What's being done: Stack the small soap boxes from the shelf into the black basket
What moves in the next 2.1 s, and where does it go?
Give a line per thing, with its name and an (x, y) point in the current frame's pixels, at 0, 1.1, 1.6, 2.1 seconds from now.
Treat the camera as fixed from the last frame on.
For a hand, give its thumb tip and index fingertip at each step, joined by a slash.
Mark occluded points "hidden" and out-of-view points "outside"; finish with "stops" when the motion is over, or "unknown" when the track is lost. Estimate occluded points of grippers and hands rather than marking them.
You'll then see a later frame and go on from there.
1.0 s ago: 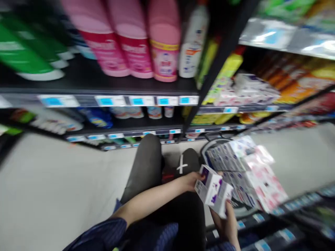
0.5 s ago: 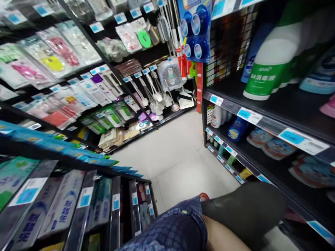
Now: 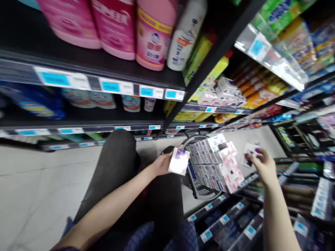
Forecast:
white and purple soap box: (252, 153) (217, 140) stops
right hand: (247, 154)/(251, 151) (212, 144)/(218, 142) (211, 145)/(217, 142) (239, 150)/(237, 149)

